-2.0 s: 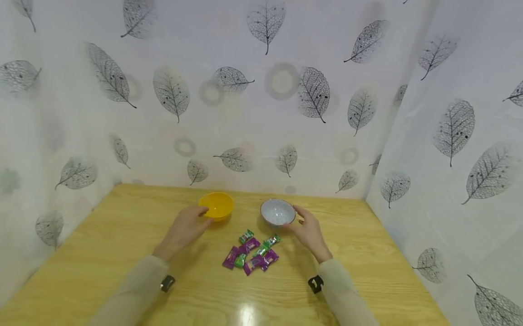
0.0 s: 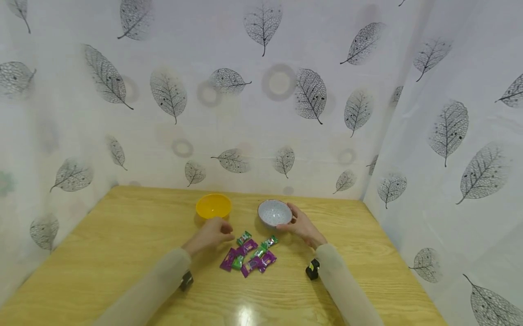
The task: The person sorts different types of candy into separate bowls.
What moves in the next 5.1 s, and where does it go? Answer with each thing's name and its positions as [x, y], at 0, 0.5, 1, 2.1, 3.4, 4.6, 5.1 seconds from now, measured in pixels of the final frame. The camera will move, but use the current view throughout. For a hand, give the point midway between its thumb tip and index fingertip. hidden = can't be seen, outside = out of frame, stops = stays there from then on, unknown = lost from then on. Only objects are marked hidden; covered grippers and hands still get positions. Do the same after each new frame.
green wrapped candy: [244, 238] [244, 238] [246, 236] [246, 238] [250, 226] [267, 208] [270, 208]
left hand: [233, 236] [239, 237] [243, 240] [243, 241] [245, 226] [260, 207] [263, 207]

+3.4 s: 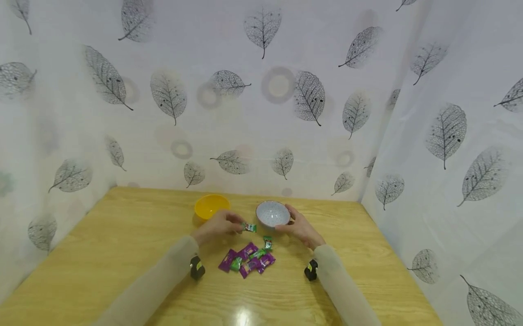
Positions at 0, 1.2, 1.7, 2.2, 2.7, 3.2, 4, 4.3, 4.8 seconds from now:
green wrapped candy: [249, 227] [266, 209] [269, 210] [273, 220] stops
left hand: [243, 227] [259, 209] [262, 209] [259, 209] [251, 219] [235, 232] [229, 252] [231, 256] [236, 249]

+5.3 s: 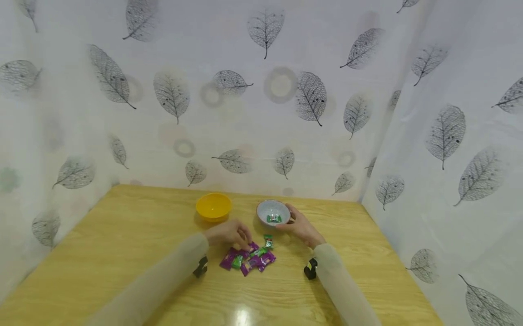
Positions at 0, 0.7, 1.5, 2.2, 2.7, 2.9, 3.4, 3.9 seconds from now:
light green wrapped candy: [237, 262] [239, 260] [241, 254] [240, 245] [247, 230] [251, 222] [259, 211] [265, 211]
left hand: [250, 246] [241, 261] [237, 252] [237, 240] [244, 226] [247, 220] [253, 210] [260, 208]

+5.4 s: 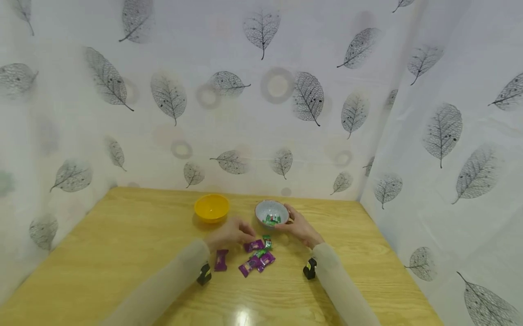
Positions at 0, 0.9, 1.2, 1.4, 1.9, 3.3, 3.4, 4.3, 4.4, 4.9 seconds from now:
light green wrapped candy: [261, 254] [261, 254] [261, 254] [262, 252] [260, 250] [257, 238] [258, 233] [267, 211] stops
left hand: [255, 240] [257, 251] [258, 253] [259, 255] [257, 252] [251, 240] [250, 237] [262, 211] stops

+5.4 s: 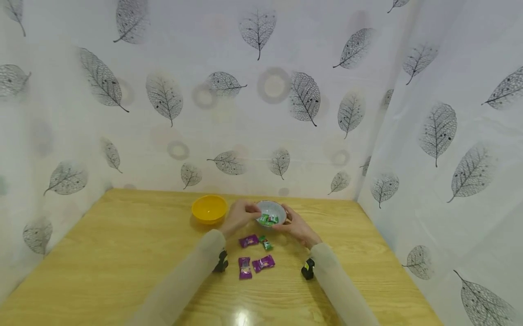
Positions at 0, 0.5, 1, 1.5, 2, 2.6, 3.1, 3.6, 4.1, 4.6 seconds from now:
green wrapped candy: [266, 243] [266, 243] [266, 243] [266, 245] [266, 248] [264, 241] [263, 234] [264, 220] [265, 212] [266, 208]
left hand: [261, 214] [262, 234] [264, 242] [266, 245] [262, 249] [260, 245] [258, 238] [259, 225] [261, 215] [263, 211]

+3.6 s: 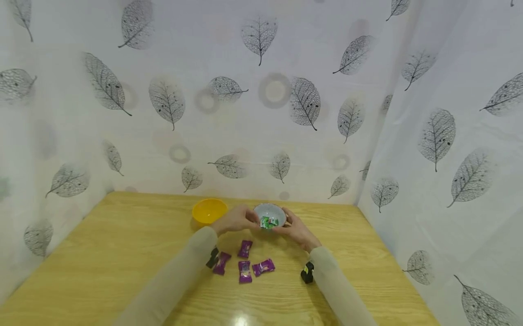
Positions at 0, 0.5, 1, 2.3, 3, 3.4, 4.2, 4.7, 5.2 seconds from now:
green wrapped candy: [265, 223] [265, 215] [267, 212] [264, 219] stops
left hand: [260, 228] [261, 218] [263, 214] [258, 217] [239, 219] [220, 212] [199, 210] [203, 214] [205, 215]
right hand: [278, 218] [278, 218] [278, 219] [279, 218] [284, 210] [279, 211] [270, 246] [267, 259] [266, 265]

